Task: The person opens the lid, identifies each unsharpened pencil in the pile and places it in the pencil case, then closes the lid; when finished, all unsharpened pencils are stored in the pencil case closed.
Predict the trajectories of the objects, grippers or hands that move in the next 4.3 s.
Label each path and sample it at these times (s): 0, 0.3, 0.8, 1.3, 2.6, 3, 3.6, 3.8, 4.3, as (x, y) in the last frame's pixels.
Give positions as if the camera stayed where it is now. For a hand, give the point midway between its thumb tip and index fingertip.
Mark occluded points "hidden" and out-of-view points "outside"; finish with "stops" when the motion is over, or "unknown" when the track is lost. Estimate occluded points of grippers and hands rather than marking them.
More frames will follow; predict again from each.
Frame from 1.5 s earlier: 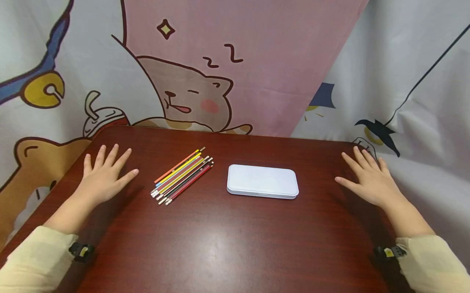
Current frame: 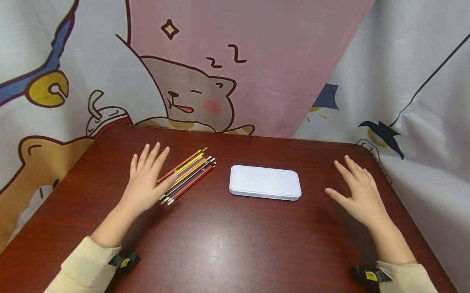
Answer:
left hand: (177, 162) (194, 163) (223, 168) (247, 177) (271, 189) (273, 188) (275, 188) (276, 189) (278, 191)
right hand: (336, 176) (327, 179) (311, 184) (301, 187) (298, 186) stops

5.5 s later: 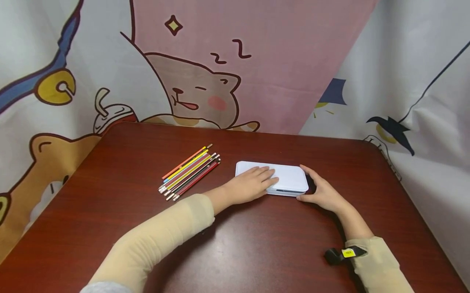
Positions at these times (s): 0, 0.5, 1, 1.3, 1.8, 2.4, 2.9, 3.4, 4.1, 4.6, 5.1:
white pencil case: (272, 179) (272, 178) (272, 178) (272, 177) (272, 175) (272, 169) stops
left hand: (278, 186) (274, 186) (274, 181) (275, 176) (275, 162) (274, 147) (273, 141) (273, 139) (262, 137) (243, 142) (215, 146)

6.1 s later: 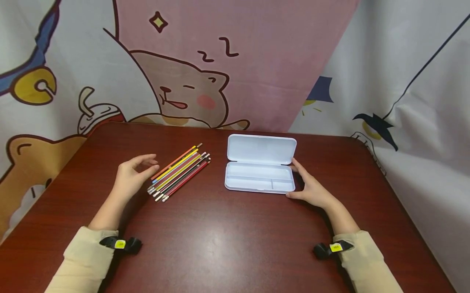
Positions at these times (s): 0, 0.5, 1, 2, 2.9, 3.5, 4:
orange pencil with yellow end: (174, 163) (174, 163) (173, 163) (170, 160) (192, 159) (220, 162) (240, 164)
left hand: (161, 161) (157, 173) (157, 176) (152, 172) (169, 168) (199, 167) (218, 164)

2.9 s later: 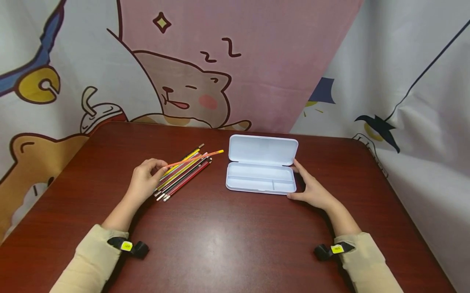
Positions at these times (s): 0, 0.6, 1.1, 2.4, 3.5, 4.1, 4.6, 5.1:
orange pencil with yellow end: (195, 158) (222, 162) (242, 164) (259, 168) (260, 172) stops
left hand: (171, 168) (200, 167) (220, 165) (240, 165) (241, 167) (227, 173) (198, 178) (169, 177)

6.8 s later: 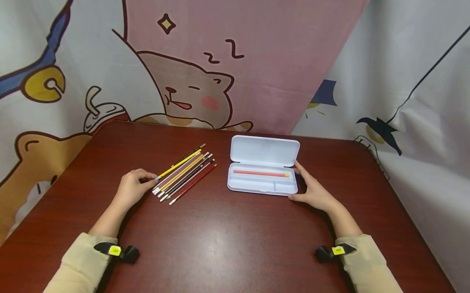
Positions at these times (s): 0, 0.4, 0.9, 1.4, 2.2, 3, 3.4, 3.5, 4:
yellow pencil with blue end: (178, 164) (175, 163) (180, 159) (201, 162) (241, 165) (258, 166) (261, 169) stops
left hand: (161, 180) (155, 174) (156, 170) (179, 170) (218, 167) (236, 164) (240, 166) stops

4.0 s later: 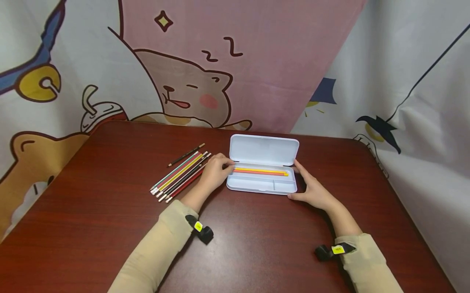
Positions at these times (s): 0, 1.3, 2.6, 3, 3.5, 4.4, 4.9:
left hand: (240, 166) (208, 178) (158, 191) (156, 192) (156, 192) (157, 190) (150, 184)

